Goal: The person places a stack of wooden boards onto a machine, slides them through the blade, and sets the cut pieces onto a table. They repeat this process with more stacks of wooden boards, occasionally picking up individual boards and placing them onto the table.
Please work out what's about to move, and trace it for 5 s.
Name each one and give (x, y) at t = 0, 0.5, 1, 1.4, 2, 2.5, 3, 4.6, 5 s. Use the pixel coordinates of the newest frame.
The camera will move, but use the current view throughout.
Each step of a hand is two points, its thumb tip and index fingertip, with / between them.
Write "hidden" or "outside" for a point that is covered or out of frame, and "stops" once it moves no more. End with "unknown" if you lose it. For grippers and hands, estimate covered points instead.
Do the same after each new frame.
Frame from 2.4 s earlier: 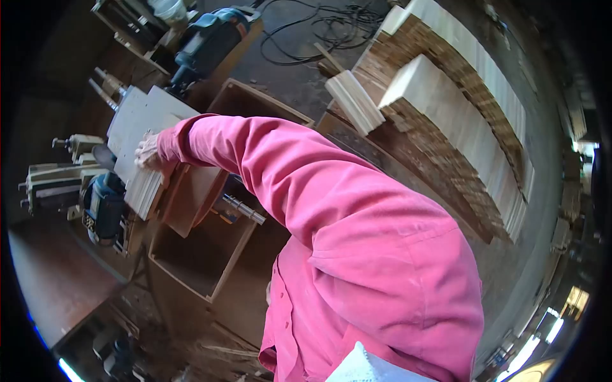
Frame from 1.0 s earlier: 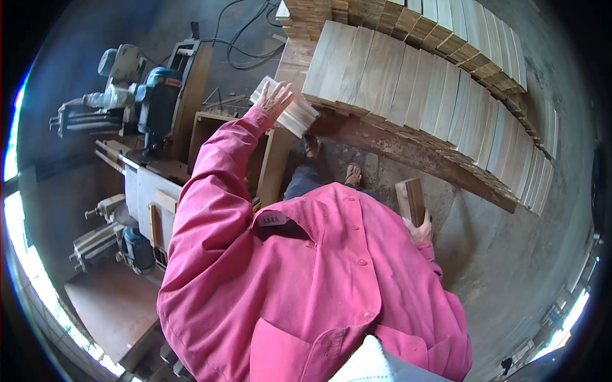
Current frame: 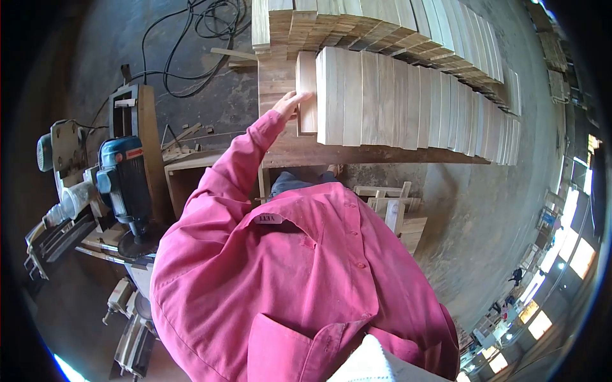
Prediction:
short bundle of wooden boards: (394, 217) (393, 230) (418, 235) (476, 224) (292, 165) (290, 99) (282, 90) hidden hidden
left hand: (305, 94)/(304, 93) (304, 100)/(308, 94) (302, 90)/(309, 94) (350, 140)/(338, 113) (276, 160)/(291, 148) (291, 101)/(283, 106) (277, 104)/(283, 90) (397, 223)/(394, 216) (405, 224)/(399, 217)
right hand: (384, 251)/(396, 242) (370, 259)/(378, 250) (407, 244)/(412, 230) (450, 230)/(457, 198) (308, 195)/(318, 148) (360, 184)/(368, 175) (375, 223)/(374, 227) (343, 280)/(334, 278) (330, 271)/(320, 268)

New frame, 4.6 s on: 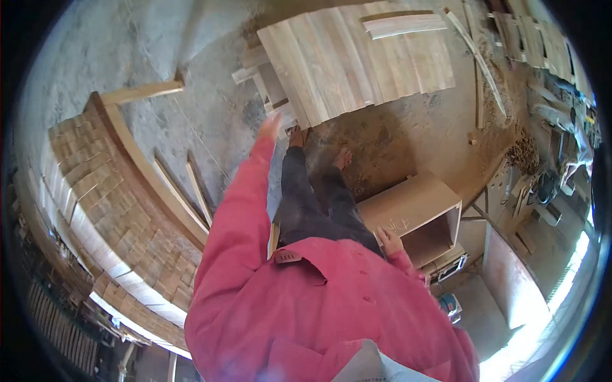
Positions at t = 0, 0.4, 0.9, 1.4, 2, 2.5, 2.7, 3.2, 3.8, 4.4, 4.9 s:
bundle of pale wooden boards: (282, 79) (283, 79) (279, 87) (279, 144) (482, 317) (454, 375) outside (410, 376) (413, 334) (402, 332) (402, 324)
left hand: (282, 117)/(279, 117) (287, 70)/(284, 74) (280, 83)/(277, 84) (276, 135)/(276, 124) (451, 305)/(459, 290) (446, 374)/(452, 369) outside (400, 372)/(404, 371) (449, 324)/(441, 314) (447, 316)/(446, 310) (445, 312)/(448, 305)
right hand: (378, 231)/(380, 230) (368, 238)/(368, 239) (363, 243)/(361, 243) (366, 246)/(379, 234) (415, 337)/(447, 320) (438, 357)/(441, 363) (423, 369)/(424, 379) (400, 355)/(399, 363) (402, 335)/(404, 343) (392, 336)/(392, 344) (393, 335)/(390, 346)

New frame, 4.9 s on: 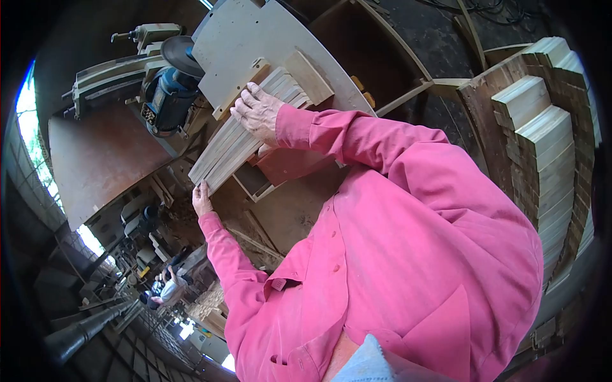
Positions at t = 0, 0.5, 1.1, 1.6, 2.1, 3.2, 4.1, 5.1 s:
bundle of pale wooden boards: (244, 129) (242, 135) (245, 129) (233, 149) (208, 113) (181, 31) (238, 104) (573, 181)
short bundle of wooden boards: hidden hidden hidden hidden hidden (185, 130) (282, 238) (270, 231)
sliding saw table with wooden guides: (285, 97) (285, 97) (285, 97) (274, 107) (247, 76) (212, 31) (265, 84) (287, 104)
left hand: (200, 181)/(204, 181) (195, 173)/(199, 180) (197, 177)/(194, 176) (231, 179)/(194, 157) (206, 150)/(180, 127) (202, 138)/(171, 138) (292, 237)/(274, 236) (282, 229)/(255, 227)
right hand: (261, 143)/(234, 106) (258, 138)/(235, 107) (277, 149)/(233, 113) (268, 147)/(234, 112) (243, 108)/(210, 78) (198, 45)/(174, 20) (272, 122)/(246, 82) (559, 181)/(580, 189)

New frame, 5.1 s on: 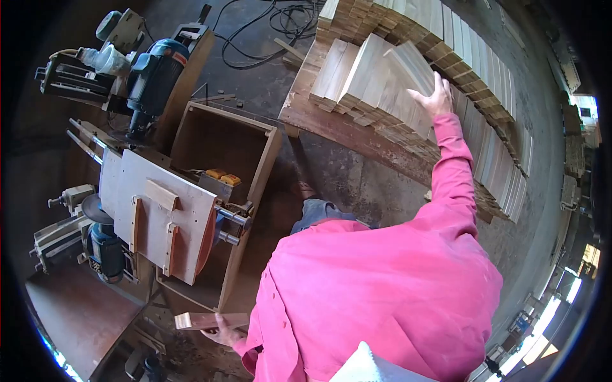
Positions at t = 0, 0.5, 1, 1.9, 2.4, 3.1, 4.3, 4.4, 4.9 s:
short bundle of wooden boards: (210, 321) (140, 266) (139, 258) (147, 247) (149, 248) (141, 249) (86, 188) (87, 190) (102, 210)
sliding saw table with wooden guides: (161, 215) (161, 215) (161, 215) (161, 215) (165, 221) (157, 218) (104, 179) (104, 180) (117, 195)
left hand: (216, 315)/(200, 324) (159, 280)/(128, 274) (143, 265)/(121, 256) (141, 281)/(142, 264) (226, 305)/(226, 300) (287, 288)/(288, 289) (300, 297)/(306, 301) (309, 295)/(314, 299) (282, 293)/(284, 298)
right hand: (409, 89)/(437, 68) (301, 95)/(309, 56) (159, 263)/(126, 243) (169, 260)/(132, 243) (169, 260)/(133, 240) (162, 256)/(129, 238) (99, 197)/(82, 180) (100, 203)/(84, 187) (117, 221)/(93, 203)

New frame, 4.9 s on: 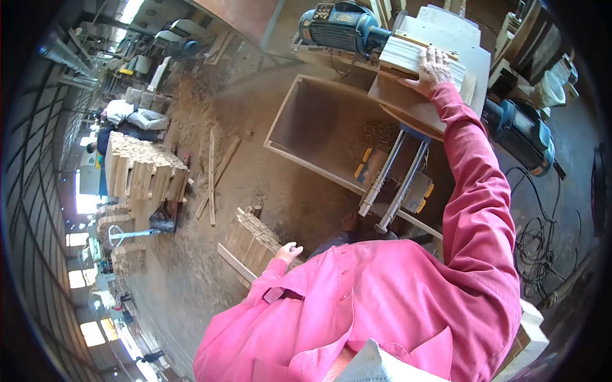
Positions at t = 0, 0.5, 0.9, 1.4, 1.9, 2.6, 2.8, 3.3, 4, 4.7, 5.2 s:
bundle of pale wooden boards: (457, 377) (457, 377) (457, 377) (457, 377) (457, 377) (457, 377) (457, 377) (459, 378) (486, 341) (494, 315) (490, 320)
short bundle of wooden boards: (421, 63) (359, 111) (344, 233) outside (488, 363) (509, 330) (507, 325) (502, 342) (502, 342) hidden hidden
sliding saw table with wooden guides: (426, 76) (414, 114) (407, 140) stops
left hand: (303, 248)/(294, 243) (294, 228)/(292, 220) (312, 205)/(319, 187) (436, 304)/(437, 302) (496, 304)/(493, 302) (497, 302)/(495, 295) (493, 301)/(494, 292) (506, 289)/(506, 282) (493, 353)/(484, 356) (491, 331)/(487, 327) (489, 334)/(490, 331)
right hand: (404, 81)/(426, 48) (396, 119)/(414, 81) (365, 165)/(401, 147) (432, 324)/(435, 299) (424, 344)/(427, 336) (401, 338)/(396, 338) (404, 344)/(399, 343) (450, 379)/outside (478, 363)/(481, 343) (436, 368)/(437, 361) (417, 367)/(413, 362)

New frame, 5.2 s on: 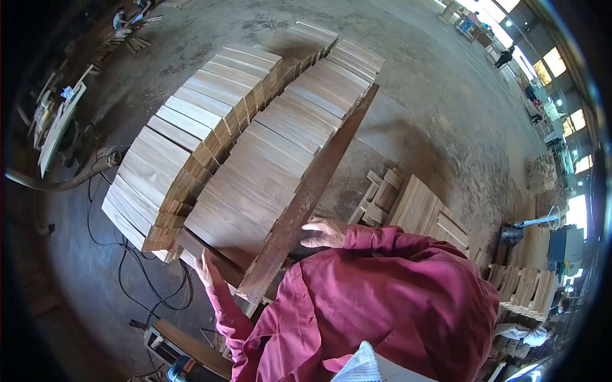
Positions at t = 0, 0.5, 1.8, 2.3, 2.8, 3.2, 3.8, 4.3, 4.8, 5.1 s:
left hand: (205, 249)/(203, 244) (211, 258)/(204, 250) (296, 308)/(288, 308) (404, 297)/(406, 296) (419, 273)/(420, 267) (396, 242)/(392, 233) (402, 208)/(390, 205) (408, 198)/(399, 200) (404, 204)/(395, 203) (403, 204)/(395, 204)
right hand: (305, 245)/(304, 227) (310, 247)/(308, 233) (314, 249)/(302, 243) (369, 310)/(354, 311) (409, 362)/(404, 378) (394, 370)/outside (375, 372)/outside (360, 380)/outside (357, 377)/outside (362, 374)/outside

